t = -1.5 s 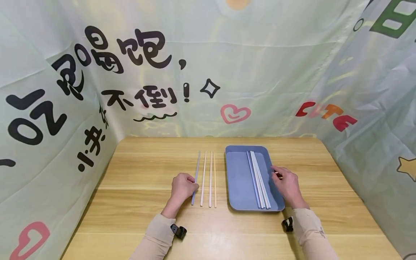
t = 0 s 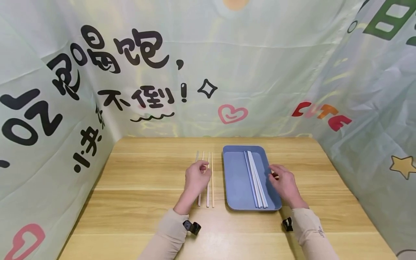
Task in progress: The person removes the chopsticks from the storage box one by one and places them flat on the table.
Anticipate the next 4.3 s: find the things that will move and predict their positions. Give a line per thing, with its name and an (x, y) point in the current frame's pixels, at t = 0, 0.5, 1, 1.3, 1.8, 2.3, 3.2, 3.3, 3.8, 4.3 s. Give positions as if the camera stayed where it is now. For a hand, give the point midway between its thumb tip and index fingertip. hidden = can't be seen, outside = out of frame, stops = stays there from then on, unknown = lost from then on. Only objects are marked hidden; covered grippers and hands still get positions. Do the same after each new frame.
purple chopstick: (251, 180) (251, 180) (251, 180) (251, 180) (251, 180) (251, 179) (250, 179) (250, 179) (243, 175) (223, 173)
left hand: (213, 168) (240, 168) (252, 177) (254, 180) (254, 181) (253, 181) (256, 187) (256, 187) (249, 179) (227, 174)

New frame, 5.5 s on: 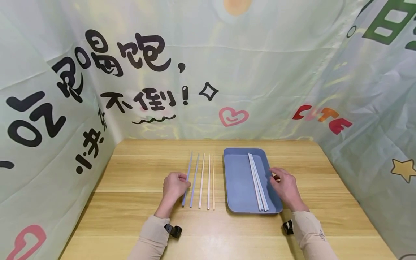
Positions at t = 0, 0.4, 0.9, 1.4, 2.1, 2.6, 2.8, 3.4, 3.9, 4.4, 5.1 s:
left hand: (191, 183) (191, 185) (192, 180) (207, 173) (239, 172) (250, 177) (254, 181) (260, 188) (260, 188) (259, 188) (257, 194)

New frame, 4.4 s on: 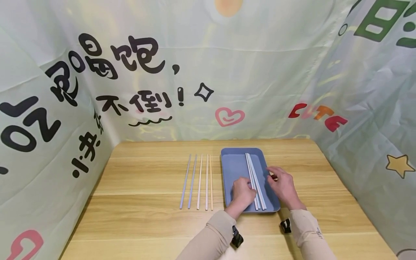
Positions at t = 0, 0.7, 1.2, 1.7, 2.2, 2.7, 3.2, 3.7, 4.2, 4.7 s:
pale pink chopstick: (252, 181) (250, 182) (249, 182) (247, 182) (248, 176) (242, 171) (230, 169) (211, 168) (193, 168) (181, 173)
left hand: (256, 188) (255, 193) (255, 193) (254, 192) (254, 186) (246, 180) (233, 177) (215, 175) (197, 176) (185, 179)

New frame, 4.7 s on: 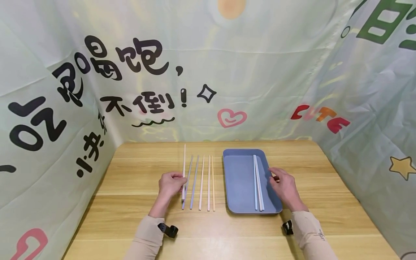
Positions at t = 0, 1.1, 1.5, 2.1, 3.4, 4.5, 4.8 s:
left hand: (187, 180) (184, 189) (184, 188) (190, 178) (244, 180) (261, 194) (261, 193)

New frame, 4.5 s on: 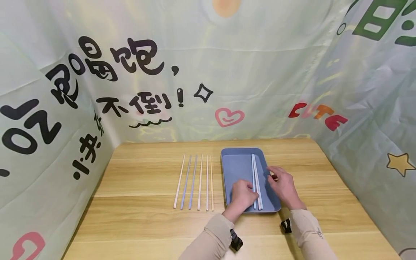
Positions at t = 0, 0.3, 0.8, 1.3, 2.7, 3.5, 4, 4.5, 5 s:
light blue chopstick: (254, 181) (254, 181) (253, 182) (254, 180) (227, 169) (194, 169) (177, 175) (172, 179) (174, 180)
left hand: (260, 193) (259, 192) (259, 196) (260, 194) (232, 181) (197, 180) (180, 185) (175, 190) (175, 190)

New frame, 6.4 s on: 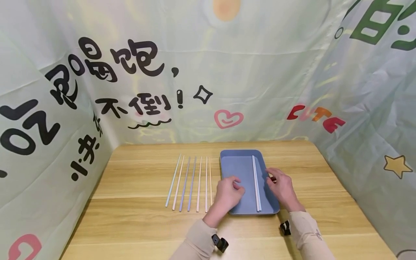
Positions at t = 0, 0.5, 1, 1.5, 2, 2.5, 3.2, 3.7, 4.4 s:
pale pink chopstick: (255, 183) (255, 183) (255, 183) (256, 183) (253, 183) (253, 183) (244, 177) (226, 171) (200, 171)
left hand: (246, 187) (261, 193) (262, 194) (262, 198) (258, 199) (259, 200) (249, 191) (230, 185) (202, 184)

